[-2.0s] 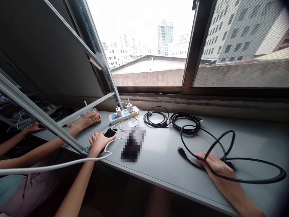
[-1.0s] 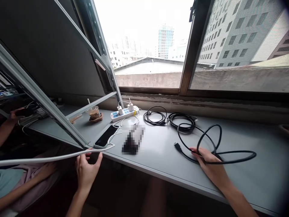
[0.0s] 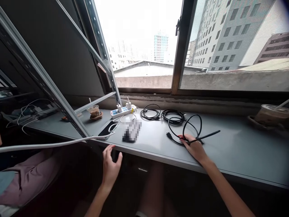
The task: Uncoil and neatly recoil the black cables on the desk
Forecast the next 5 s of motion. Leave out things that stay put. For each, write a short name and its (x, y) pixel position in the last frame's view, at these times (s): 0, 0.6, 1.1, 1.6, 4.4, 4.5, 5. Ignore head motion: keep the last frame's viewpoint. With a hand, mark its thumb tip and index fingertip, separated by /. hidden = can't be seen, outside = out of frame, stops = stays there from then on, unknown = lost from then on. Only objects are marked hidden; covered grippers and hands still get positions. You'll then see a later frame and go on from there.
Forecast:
thick black cable: (190, 131) (191, 131) (191, 130) (189, 143) (161, 142) (163, 126) (167, 84)
left hand: (119, 153)/(115, 146) (109, 138)/(93, 133) (109, 135)/(95, 133) (159, 162)/(167, 168) (155, 127)/(161, 130) (159, 108)/(165, 110) (165, 77)/(167, 76)
right hand: (181, 139)/(179, 137) (181, 140)/(179, 138) (180, 140)/(178, 138) (176, 149)/(174, 147) (160, 167)/(154, 159) (159, 142)/(157, 138) (186, 74)/(179, 81)

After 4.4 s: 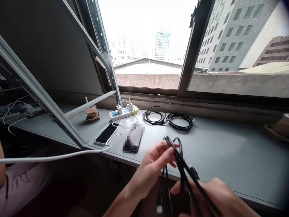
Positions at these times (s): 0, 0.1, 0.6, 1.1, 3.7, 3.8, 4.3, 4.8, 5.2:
thick black cable: (182, 169) (185, 148) (185, 86) (196, 83) (188, 102) (184, 103) (194, 87) (193, 95) (188, 103)
left hand: (174, 148)/(179, 149) (180, 122)/(187, 124) (184, 78)/(185, 76) (159, 76)/(163, 85) (164, 66)/(163, 87) (149, 66)/(156, 80) (148, 74)/(144, 73) (200, 88)/(185, 82) (162, 81)/(167, 75)
right hand: (182, 208)/(170, 193) (179, 171)/(174, 161) (217, 75)/(200, 83) (267, 63)/(242, 68) (210, 89)/(208, 97) (215, 86)/(210, 92) (277, 75)/(273, 79) (228, 72)/(225, 93) (241, 78)/(232, 77)

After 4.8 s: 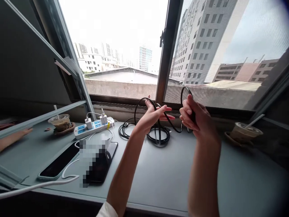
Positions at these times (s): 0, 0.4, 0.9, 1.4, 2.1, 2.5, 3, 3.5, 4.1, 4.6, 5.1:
thick black cable: (163, 113) (159, 121) (157, 118) (158, 116) (173, 107) (165, 105) (178, 106) (172, 105) (175, 110) (175, 106) (181, 105)
left hand: (169, 106)/(157, 97) (132, 97)/(136, 91) (134, 92)/(137, 90) (155, 96)/(164, 109) (150, 96)/(146, 113) (138, 92)/(140, 112) (164, 108)/(157, 124) (153, 108)/(157, 115) (165, 109)/(161, 124) (162, 111)/(151, 122) (158, 119)/(157, 119)
right hand: (189, 95)/(189, 115) (202, 99)/(195, 97) (196, 93)/(197, 90) (153, 121)/(155, 99) (188, 99)/(190, 90) (172, 98)/(176, 116) (193, 99)/(204, 115) (186, 99)/(185, 112) (186, 98)/(198, 117) (191, 97)/(196, 116) (199, 96)/(208, 112)

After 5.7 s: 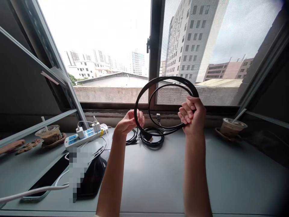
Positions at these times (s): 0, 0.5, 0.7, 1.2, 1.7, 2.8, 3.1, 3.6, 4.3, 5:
thick black cable: (166, 106) (160, 110) (161, 108) (151, 115) (151, 120) (153, 124) (153, 124) (153, 128) (154, 123) (154, 95)
left hand: (136, 120)/(134, 121) (150, 110)/(158, 119) (148, 109)/(158, 111) (141, 108)/(129, 119) (139, 106)/(135, 118) (147, 104)/(138, 118) (144, 104)/(138, 118) (150, 106)/(146, 121) (147, 107)/(133, 118) (142, 102)/(142, 116)
right hand: (187, 97)/(195, 111) (170, 105)/(179, 122) (175, 108)/(186, 123) (172, 99)/(160, 95) (162, 103)/(159, 98) (156, 109)/(154, 103) (157, 106)/(153, 102) (148, 113)/(149, 107) (161, 101)/(168, 98) (164, 99)/(169, 117)

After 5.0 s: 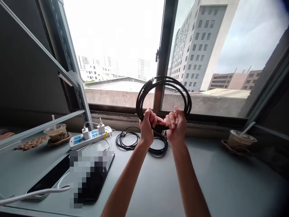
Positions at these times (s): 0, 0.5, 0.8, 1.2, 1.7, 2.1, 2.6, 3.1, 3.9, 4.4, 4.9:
thick black cable: (163, 102) (157, 131) (159, 130) (158, 121) (154, 119) (158, 130) (156, 139) stops
left hand: (151, 108)/(150, 121) (148, 113)/(142, 124) (150, 113)/(143, 120) (152, 118)/(150, 124) (148, 111)/(147, 117) (152, 125)/(148, 128) (152, 137)/(148, 131) (161, 152)/(164, 146) (149, 139)/(146, 137) (150, 139)/(146, 138) (151, 140)/(148, 138)
right hand: (173, 106)/(178, 124) (163, 115)/(161, 107) (166, 113)/(164, 110) (170, 112)/(170, 111) (168, 115)/(168, 113) (168, 128)/(167, 121) (163, 132)/(163, 133) (164, 131)/(164, 132) (165, 132)/(166, 133) (162, 134)/(164, 133) (163, 135)/(164, 133)

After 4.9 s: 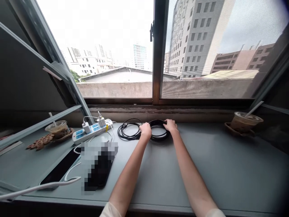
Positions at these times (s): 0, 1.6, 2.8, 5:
thinner black cable: (130, 130) (128, 131) (149, 116) (151, 110)
left hand: (152, 129)/(149, 127) (139, 135)/(136, 132) (161, 112)/(160, 116) (97, 89)/(109, 115)
right hand: (163, 123)/(165, 121) (182, 100)/(178, 99) (158, 94)/(152, 99) (215, 88)/(207, 103)

